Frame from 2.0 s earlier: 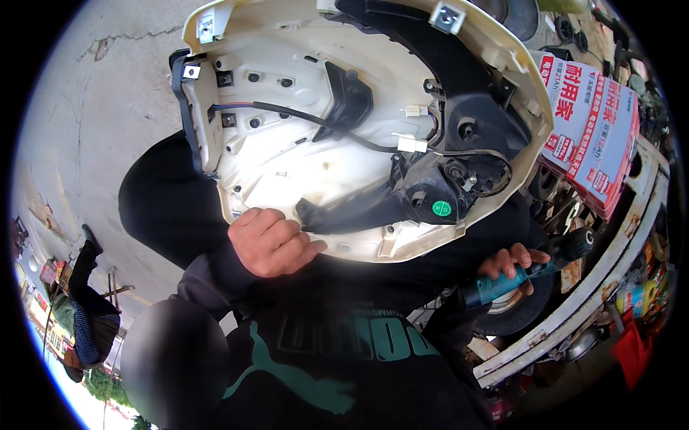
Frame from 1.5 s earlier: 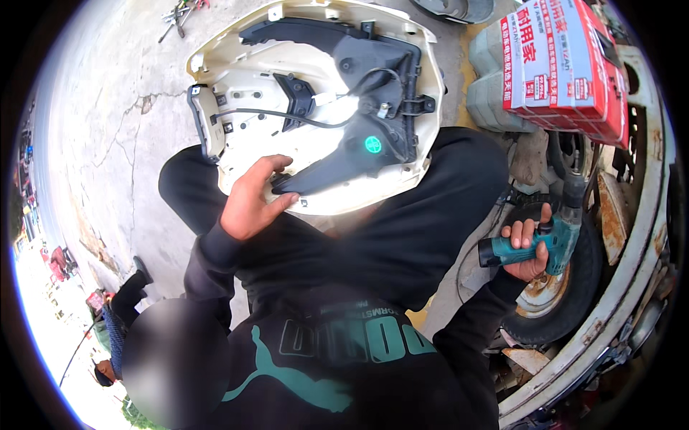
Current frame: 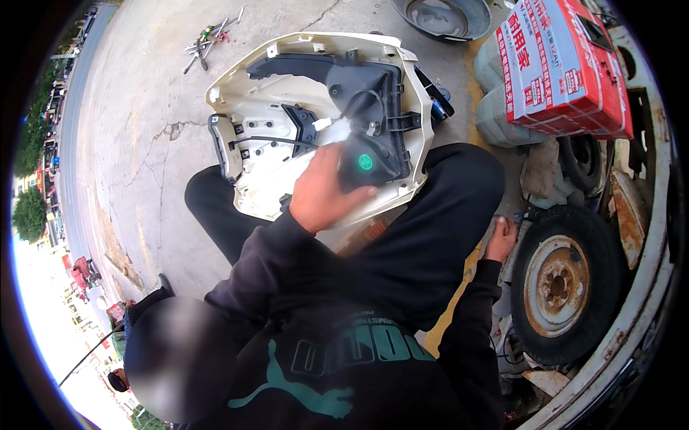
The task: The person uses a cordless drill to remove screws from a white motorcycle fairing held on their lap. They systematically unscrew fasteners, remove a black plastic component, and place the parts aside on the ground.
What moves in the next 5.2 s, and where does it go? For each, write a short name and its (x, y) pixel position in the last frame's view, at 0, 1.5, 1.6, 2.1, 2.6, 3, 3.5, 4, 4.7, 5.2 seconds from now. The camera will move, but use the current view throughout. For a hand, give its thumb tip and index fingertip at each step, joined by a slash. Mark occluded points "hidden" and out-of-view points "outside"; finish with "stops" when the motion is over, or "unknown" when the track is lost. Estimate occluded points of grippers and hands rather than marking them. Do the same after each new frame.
white motorcycle fairing: (318, 129) (319, 128) (320, 126) (314, 120) (310, 112) (315, 122) stops
black plastic headlight assembly: (364, 120) (362, 107) (362, 109) (355, 117) (348, 240) (141, 249) (583, 369) (541, 337) (633, 240) (612, 114)
left hand: (367, 191)/(343, 139) (401, 129)/(328, 109) (396, 128)/(324, 110) (390, 144)/(329, 105) (325, 327)/(295, 204) (180, 362)/(112, 264) (405, 276)/(604, 190) (520, 330)/(544, 334) (461, 253)/(507, 246) (310, 229)/(307, 202)
right hand: (499, 218)/(505, 216) (404, 130)/(424, 109) (405, 127)/(424, 107) (410, 130)/(420, 114) (412, 128)/(423, 112) (413, 128)/(435, 113) (549, 358)/(553, 191) (532, 361)/(544, 330) (617, 276)/(637, 261) (580, 158)/(605, 156)

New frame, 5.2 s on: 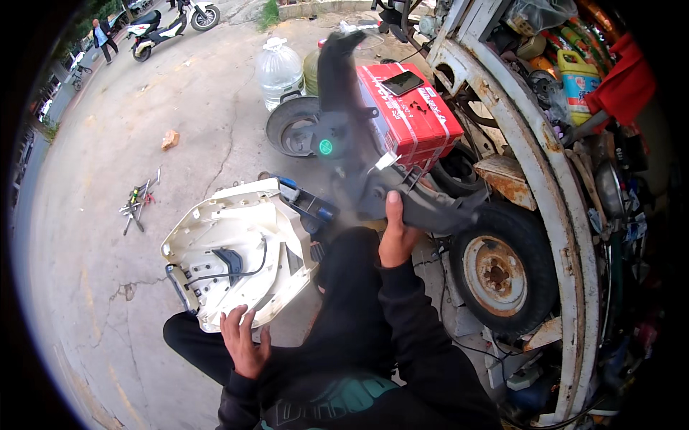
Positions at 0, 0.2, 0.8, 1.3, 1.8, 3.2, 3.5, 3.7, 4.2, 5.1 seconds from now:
white motorcycle fairing: (242, 256) (238, 255) (238, 257) (244, 277) (249, 284) (241, 270) (243, 265) (240, 261) (250, 256) (248, 257)
black plastic headlight assembly: (361, 167) (371, 180) (349, 138) (320, 174) (324, 179) (324, 190) (324, 190) (324, 190) (324, 190) hidden
left hand: (264, 331)/(252, 311) (272, 314)/(257, 283) (278, 315)/(261, 282) (266, 349)/(259, 320) (273, 354)/(268, 333) (265, 339)/(258, 311) (268, 341)/(254, 323) (214, 326)/(207, 313) (176, 285)/(174, 281) (201, 292)/(179, 281)
right hand: (389, 193)/(415, 175) (366, 215)/(428, 208) (368, 167)/(412, 128) (332, 174)/(350, 161) (337, 173)/(350, 167) (351, 257)/(358, 244) (391, 249)/(398, 243) (399, 206)/(404, 198) (280, 253)/(273, 237) (263, 234)/(243, 216)

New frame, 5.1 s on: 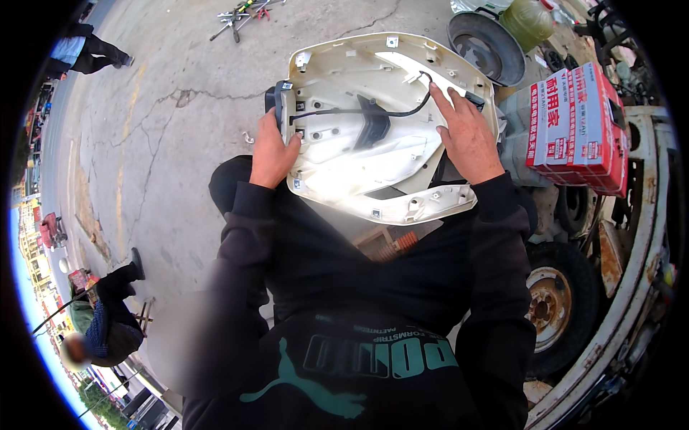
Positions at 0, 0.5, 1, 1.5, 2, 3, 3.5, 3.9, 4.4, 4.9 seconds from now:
white motorcycle fairing: (385, 129) (388, 130) (393, 136) (392, 138) (388, 137) (386, 131) (385, 133) (388, 137) (414, 112) (419, 110)
left hand: (298, 134)/(275, 108) (286, 41)/(294, 29) (307, 59)/(304, 50) (303, 56)/(296, 52) (315, 50)/(313, 53) (326, 51)/(319, 53) (314, 52)/(305, 45) (368, 211)/(377, 165) (363, 169)/(367, 156) (374, 161)/(373, 148)
right hand: (441, 123)/(436, 89) (504, 96)/(502, 96) (493, 88)/(484, 87) (496, 89)/(484, 89) (497, 89)/(484, 89) (506, 94)/(493, 96) (516, 94)/(494, 96) (495, 96)/(475, 105) (495, 91)/(472, 96) (517, 104)/(497, 96)

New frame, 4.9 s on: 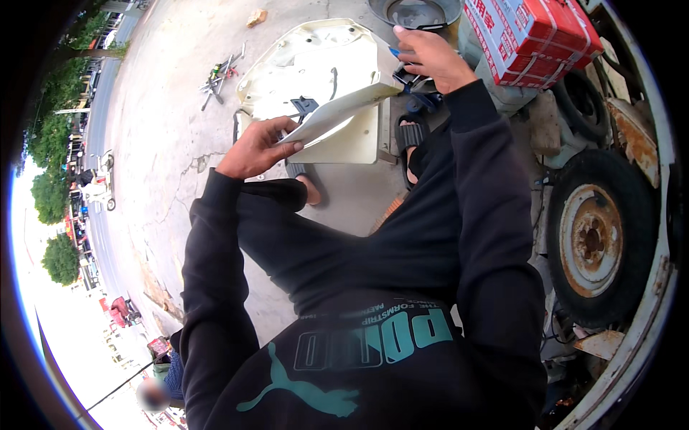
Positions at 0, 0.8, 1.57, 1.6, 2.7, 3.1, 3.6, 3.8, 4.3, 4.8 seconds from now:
white motorcycle fairing: (318, 88) (311, 95) (321, 120) stops
left hand: (299, 145)/(300, 136) (298, 170)/(303, 160) (317, 191)/(322, 181) (318, 190)/(322, 182) (328, 193)/(327, 175) (323, 192)/(324, 179) (313, 193)/(315, 184) (312, 191)/(315, 185) (318, 185)/(321, 179) (318, 189)/(323, 176)
right hand: (400, 27)/(395, 34) (481, 176)/(479, 180) (517, 152)/(536, 133) (496, 155)/(522, 125) (378, 186)/(373, 167) (378, 186)/(370, 165) (377, 184)/(366, 163) (378, 184)/(366, 163) (371, 184)/(365, 163) (371, 184)/(364, 164)

